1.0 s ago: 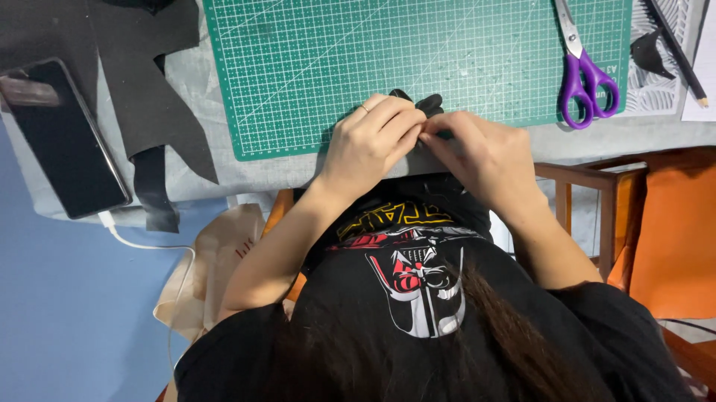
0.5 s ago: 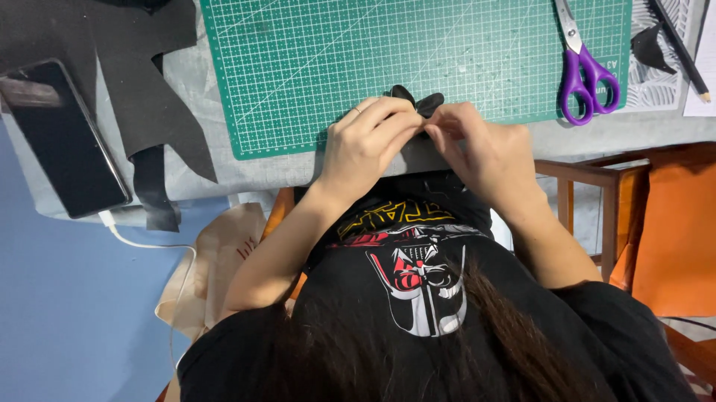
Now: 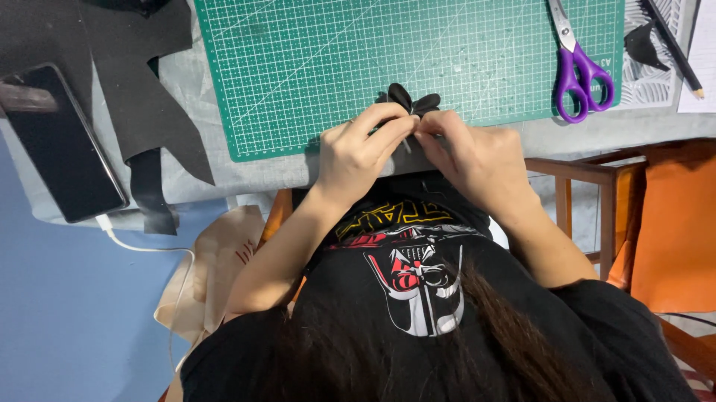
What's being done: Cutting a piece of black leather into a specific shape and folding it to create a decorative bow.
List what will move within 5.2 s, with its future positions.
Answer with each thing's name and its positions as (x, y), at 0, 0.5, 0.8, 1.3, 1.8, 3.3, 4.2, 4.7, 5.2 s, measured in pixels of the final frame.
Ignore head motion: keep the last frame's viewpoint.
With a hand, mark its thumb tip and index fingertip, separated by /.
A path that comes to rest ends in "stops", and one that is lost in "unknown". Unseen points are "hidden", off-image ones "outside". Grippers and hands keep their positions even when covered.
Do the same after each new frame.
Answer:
purple-handled scissors: (574, 56) (574, 56) (575, 56) (544, 191) (462, 180) (459, 177) (584, 81) stops
left hand: (406, 118)/(410, 123) (398, 128)/(401, 117) (397, 129)/(402, 116) (398, 130)/(400, 119) (403, 127)/(402, 124) (406, 128)/(403, 125) (397, 117)/(401, 112) (350, 14)/(341, 20) (366, 20)/outside
right hand: (431, 132)/(430, 126) (554, 96)/(569, 68) (593, 96)/(601, 48) (547, 195)/(540, 167) (465, 228)/(483, 219) (456, 216)/(479, 212) (450, 134)/(464, 97) (512, 123)/(524, 118) (539, 200)/(537, 180)

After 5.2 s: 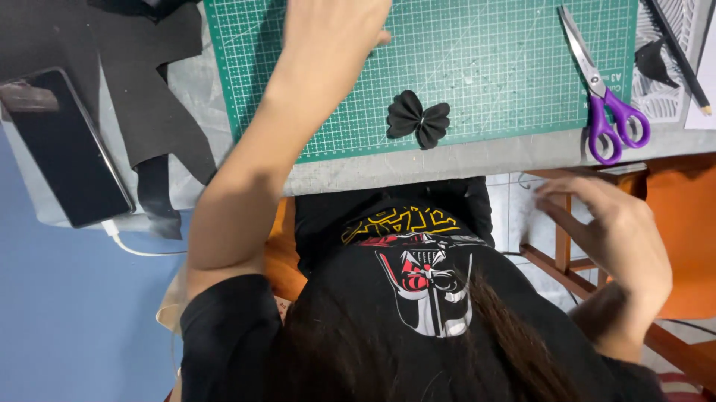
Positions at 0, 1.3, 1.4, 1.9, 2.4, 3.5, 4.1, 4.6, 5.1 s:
black leather bow: (420, 118) (435, 109) (436, 111) (436, 121) (432, 129) (434, 119) (433, 115) (427, 102) (427, 111)
left hand: (380, 24)/(370, 3) (428, 114)/(428, 104) (427, 111)/(432, 102) (432, 119)/(433, 112) (427, 128)/(430, 121) (437, 146)/(438, 103) (436, 122)/(435, 115) (427, 115)/(428, 104) (431, 137)/(425, 123)
right hand: (545, 210)/(544, 189) (443, 134)/(455, 90) (442, 134)/(455, 92) (446, 134)/(457, 110) (449, 140)/(460, 121) (454, 133)/(469, 117) (462, 94)/(462, 99) (432, 125)/(461, 71) (430, 107)/(430, 78)

